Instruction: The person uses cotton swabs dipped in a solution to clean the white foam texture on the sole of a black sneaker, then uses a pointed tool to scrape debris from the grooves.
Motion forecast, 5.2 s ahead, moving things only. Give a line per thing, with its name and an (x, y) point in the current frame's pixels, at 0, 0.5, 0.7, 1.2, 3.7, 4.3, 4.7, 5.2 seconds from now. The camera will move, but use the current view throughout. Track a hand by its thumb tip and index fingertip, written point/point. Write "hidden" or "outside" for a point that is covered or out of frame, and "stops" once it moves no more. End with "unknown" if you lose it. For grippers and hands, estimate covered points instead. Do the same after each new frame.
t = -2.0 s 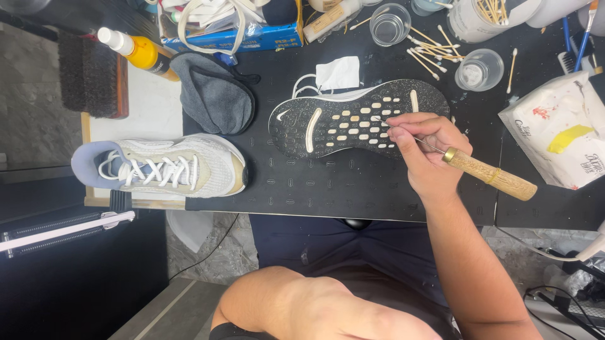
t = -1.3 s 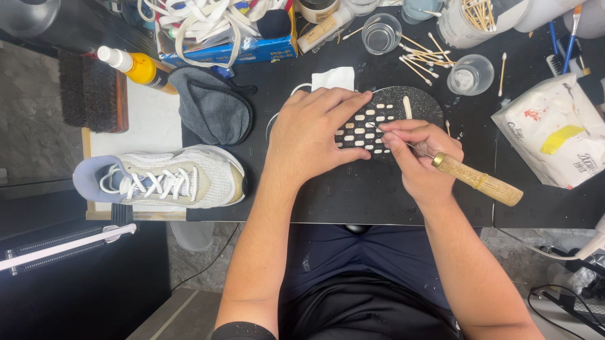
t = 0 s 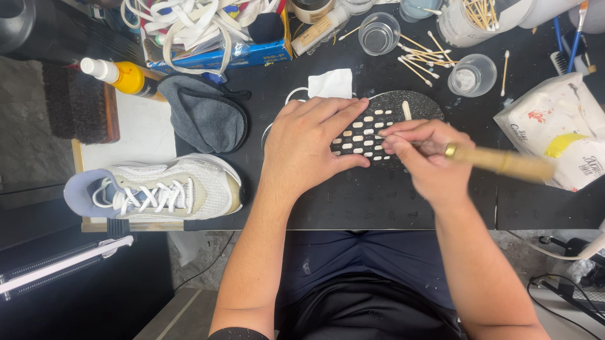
wooden-handled awl: (475, 157) (468, 140) (475, 131) (584, 72) (547, 67) stops
cotton swab: hidden hidden hidden hidden hidden (492, 72) (489, 75) (400, 135)
right hand: (393, 139)/(399, 139) (397, 135)/(410, 132) (400, 131)/(413, 129) (502, 96)/(509, 97) (533, 4)/outside (495, 75)/(503, 72) (490, 76)/(499, 73) (403, 137)/(419, 135)

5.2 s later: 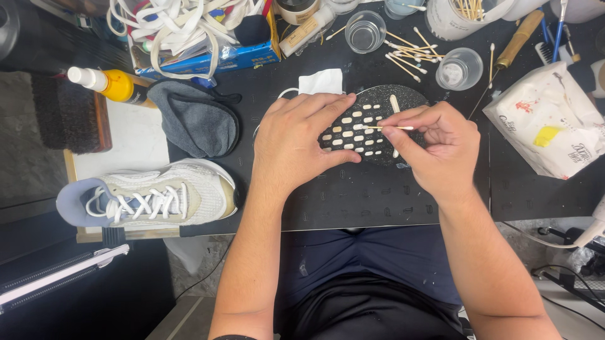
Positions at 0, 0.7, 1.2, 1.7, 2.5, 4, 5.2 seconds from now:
cotton swab: (389, 127) (384, 125) (383, 123) (408, 110) (486, 67) (381, 125) (375, 124)
left hand: (358, 164)/(353, 97) (356, 165)/(351, 98) (357, 166)/(352, 99) (356, 164)/(351, 97) (358, 165)/(354, 99) (359, 167)/(355, 100) (324, 109)/(321, 96)
right hand: (392, 129)/(407, 127) (386, 126)/(399, 127) (387, 123)/(402, 121) (413, 111)/(432, 111) (484, 63)/(502, 76) (384, 122)/(399, 122) (378, 124)/(393, 125)

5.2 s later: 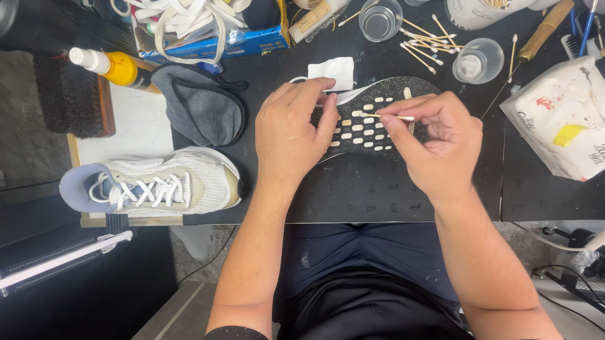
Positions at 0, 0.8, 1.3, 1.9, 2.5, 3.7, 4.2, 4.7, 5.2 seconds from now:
cotton swab: (387, 116) (383, 110) (504, 64) (496, 64) (370, 125) (365, 113) (364, 116) (359, 121) (358, 123)
right hand: (391, 117)/(406, 118) (386, 110)/(404, 110) (507, 61)/(522, 68) (498, 65)/(516, 69) (371, 124)/(388, 127) (368, 111)/(382, 110) (350, 118)/(350, 102) (350, 122)/(349, 115) (348, 121)/(344, 112)

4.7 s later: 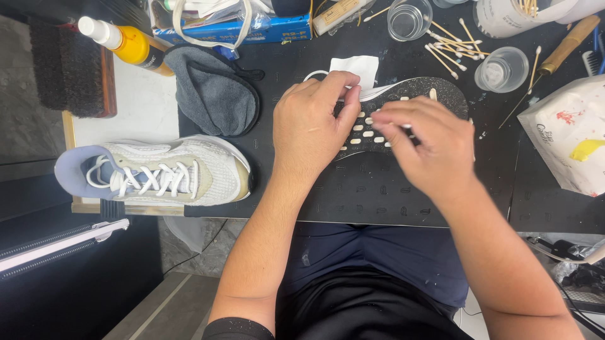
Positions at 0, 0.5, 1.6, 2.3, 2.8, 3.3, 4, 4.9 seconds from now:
cotton swab: (388, 122) (387, 124) (400, 100) (526, 59) (505, 68) (436, 120) (400, 128) (405, 127)
right hand: (378, 121)/(379, 114) (375, 120)/(374, 111) (388, 107)/(393, 82) (524, 78)/(543, 69) (508, 78)/(514, 71) (442, 123)/(445, 118) (397, 132)/(398, 125) (383, 134)/(385, 123)

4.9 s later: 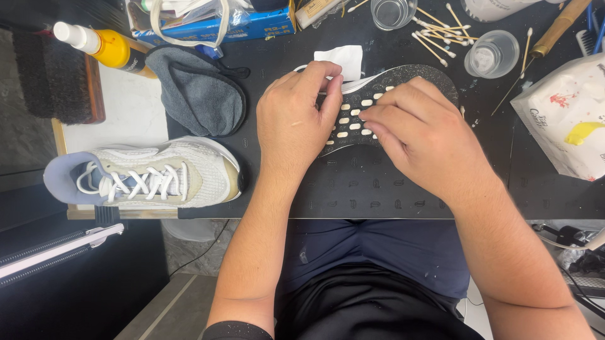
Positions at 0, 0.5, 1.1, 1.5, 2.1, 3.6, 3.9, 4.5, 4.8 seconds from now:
cotton swab: (390, 119) (393, 118) (387, 117) (387, 114) (385, 123) (379, 113) (373, 114) (382, 111) (514, 42)
right hand: (367, 128)/(367, 116) (378, 124)/(377, 112) (379, 120)/(379, 112) (380, 120)/(383, 112) (375, 123)/(378, 117) (370, 112)/(373, 110) (366, 111)/(370, 112) (370, 110)/(373, 105) (511, 64)/(509, 57)

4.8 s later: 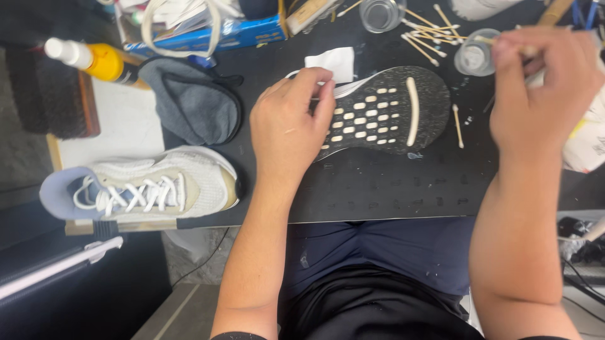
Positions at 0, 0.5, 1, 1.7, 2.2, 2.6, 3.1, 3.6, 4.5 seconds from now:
cotton swab: (499, 43) (499, 47) (379, 110) (376, 109) (376, 111) (372, 114) stops
right hand: (497, 65)/(495, 58) (501, 59)/(502, 55) (374, 111)/(380, 106) (370, 111)/(373, 109) (372, 108)/(378, 106) (367, 112)/(373, 111) (368, 113)/(373, 111) (372, 107)/(380, 110) (370, 114)/(370, 109)

